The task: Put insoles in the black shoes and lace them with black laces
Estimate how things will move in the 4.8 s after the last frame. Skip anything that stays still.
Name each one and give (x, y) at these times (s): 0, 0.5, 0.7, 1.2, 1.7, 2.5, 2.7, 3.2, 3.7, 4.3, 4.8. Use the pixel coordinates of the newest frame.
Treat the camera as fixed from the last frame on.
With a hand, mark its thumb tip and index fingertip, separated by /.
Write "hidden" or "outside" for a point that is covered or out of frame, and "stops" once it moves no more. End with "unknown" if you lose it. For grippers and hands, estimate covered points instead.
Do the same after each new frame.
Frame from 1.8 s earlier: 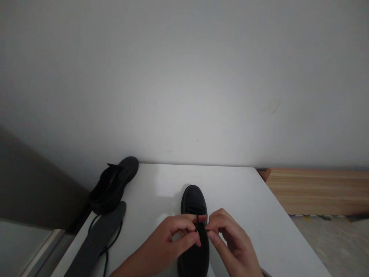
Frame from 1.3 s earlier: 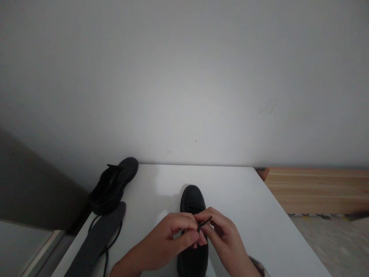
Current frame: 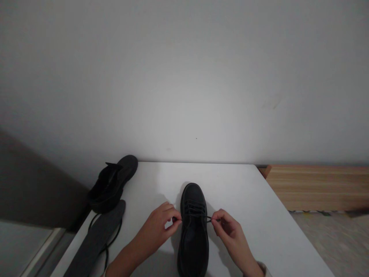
left hand: (177, 220)/(180, 225) (182, 220)/(185, 224) (183, 218)/(186, 221) (188, 227)/(193, 214) (186, 227)/(194, 224) (195, 218)/(198, 224) (196, 214)/(198, 220) (203, 226)/(203, 228) (199, 218)/(201, 227) (196, 223)/(203, 230) (194, 221)/(201, 227)
right hand: (212, 218)/(212, 223) (212, 219)/(211, 224) (208, 222)/(207, 226) (207, 228)/(200, 217) (204, 228)/(192, 221) (202, 218)/(200, 218) (199, 221)/(197, 223) (196, 217)/(194, 218) (203, 221)/(199, 225) (209, 223)/(201, 215) (202, 213)/(199, 216)

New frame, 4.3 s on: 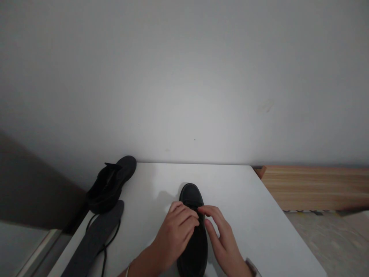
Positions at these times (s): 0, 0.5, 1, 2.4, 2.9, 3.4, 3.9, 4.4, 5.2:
black shoelace: (197, 211) (196, 215) (197, 216) (200, 216) (198, 220) (198, 210) (196, 210) (196, 211) (193, 215)
left hand: (194, 221)/(200, 228) (192, 219)/(199, 224) (179, 218)/(182, 223) (194, 218)/(194, 222) (191, 224)/(196, 221) (195, 217)/(201, 222) (193, 217)/(200, 215) (193, 216)/(198, 215) (187, 229)/(182, 207)
right hand: (206, 221)/(198, 213) (200, 211)/(196, 215) (209, 215)/(207, 219) (210, 219)/(206, 220) (207, 225)/(200, 219) (200, 217)/(200, 222) (199, 213)/(198, 218) (200, 215)/(199, 218) (206, 221)/(207, 209)

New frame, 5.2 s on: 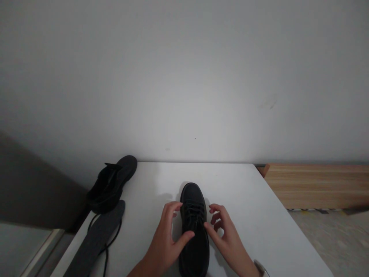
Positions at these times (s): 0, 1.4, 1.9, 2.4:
black shoe: (194, 229) (255, 194) (256, 191) (256, 191)
black shoelace: (194, 215) (255, 184) (257, 180) (257, 181)
left hand: (188, 229)/(183, 206) (126, 219)/(128, 208) (110, 199)/(105, 191) unknown
right hand: (207, 221)/(208, 209) (269, 195)/(263, 191) (270, 192)/(266, 189) (272, 232)/(271, 223)

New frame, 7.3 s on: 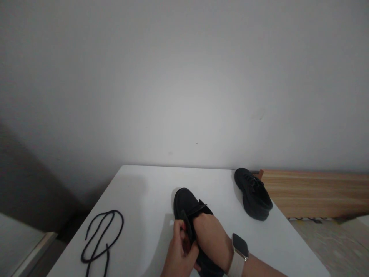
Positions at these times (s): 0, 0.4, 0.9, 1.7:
black shoe: (195, 225) (195, 227) (197, 232) (196, 233)
right hand: (196, 226)/(192, 230) (192, 221)/(189, 226) (200, 227)/(191, 228) (217, 260)/(214, 264)

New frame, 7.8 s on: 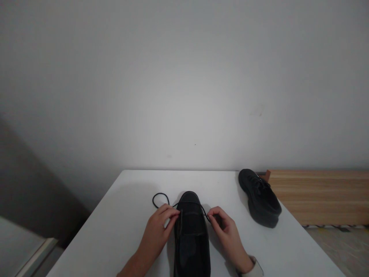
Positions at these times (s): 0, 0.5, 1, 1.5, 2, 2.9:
black shoelace: (190, 204) (190, 204) (190, 204) (190, 204) (194, 207) (207, 224)
left hand: (177, 215)/(182, 215) (187, 218)/(188, 211) (183, 216)/(187, 216) (179, 213)/(185, 215) (189, 206)/(194, 210) (181, 207)/(179, 210)
right hand: (209, 214)/(208, 218) (206, 215)/(201, 213) (200, 227)/(198, 205) (204, 214)/(196, 213) (198, 207)/(194, 211) (225, 230)/(218, 237)

